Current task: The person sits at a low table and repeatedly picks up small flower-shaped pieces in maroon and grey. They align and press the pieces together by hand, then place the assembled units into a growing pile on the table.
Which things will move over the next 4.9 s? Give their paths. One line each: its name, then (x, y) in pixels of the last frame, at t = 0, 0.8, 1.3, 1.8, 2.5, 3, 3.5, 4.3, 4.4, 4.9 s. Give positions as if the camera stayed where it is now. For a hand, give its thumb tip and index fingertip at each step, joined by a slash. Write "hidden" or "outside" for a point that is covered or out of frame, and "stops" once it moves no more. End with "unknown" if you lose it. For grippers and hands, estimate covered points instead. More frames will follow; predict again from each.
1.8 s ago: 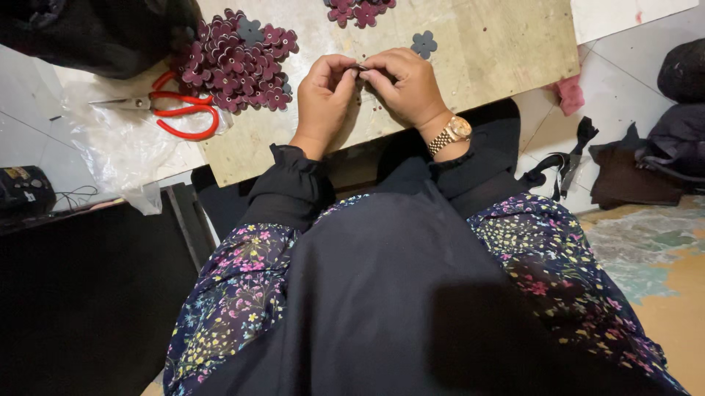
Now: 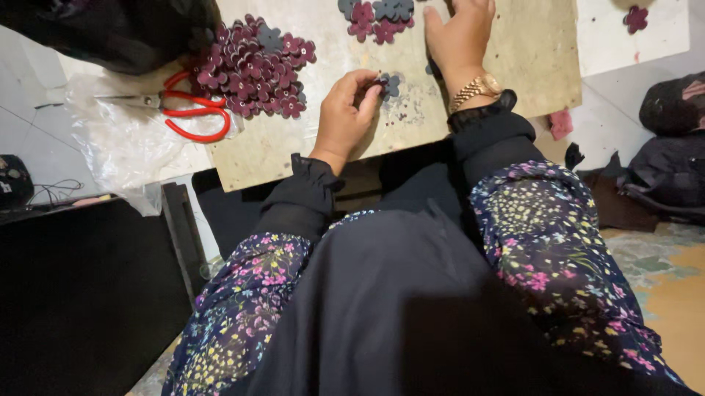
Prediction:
maroon flower piece: (381, 80) (347, 70) (334, 73) stops
grey and maroon flower piece: (432, 68) (432, 68) (435, 78) (395, 88) (397, 78) (400, 83) (397, 85) (400, 85) (401, 87) (344, 91)
left hand: (377, 89)/(373, 75) (349, 78)/(345, 62) (378, 101)/(383, 80) (383, 79)/(403, 75) (390, 84)/(396, 75) (395, 89)/(398, 82) (394, 90)/(396, 84) (396, 95)/(397, 83) (397, 96)/(398, 84) (344, 97)/(344, 87)
right hand: (431, 7)/outside (471, 18)/(474, 16) (439, 68)/(440, 65) (402, 101)/(401, 94) (404, 90)/(401, 83) (405, 91)/(408, 88) (403, 92)/(407, 89) (405, 91)/(412, 84) (405, 91)/(415, 82) (416, 64)/(420, 43)

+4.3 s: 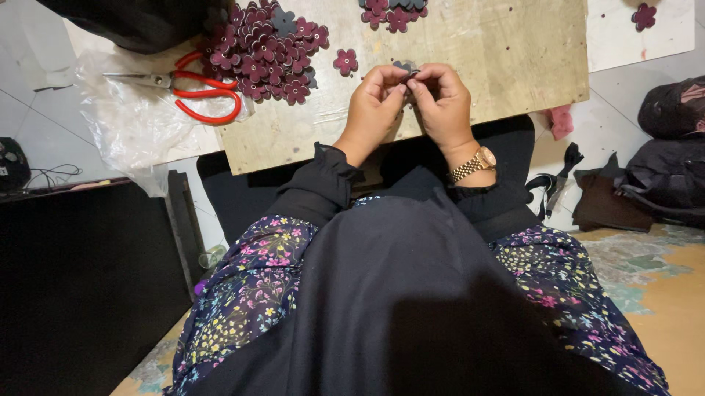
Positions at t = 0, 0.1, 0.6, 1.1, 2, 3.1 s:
grey and maroon flower piece: (410, 75) (411, 77) (353, 80) (339, 90) hidden hidden
small bunch of grey and maroon flower pieces: (408, 4) (408, 4) (408, 4) (427, 3) hidden (457, 35)
left hand: (404, 87)/(405, 75) (404, 88)/(406, 77) (353, 86)/(354, 76) (332, 93)/(332, 80) (362, 95)/(358, 71) (367, 101)/(355, 73)
right hand: (413, 83)/(420, 76) (413, 83)/(423, 74) (424, 57)/(428, 36) (428, 32)/(422, 14) unknown

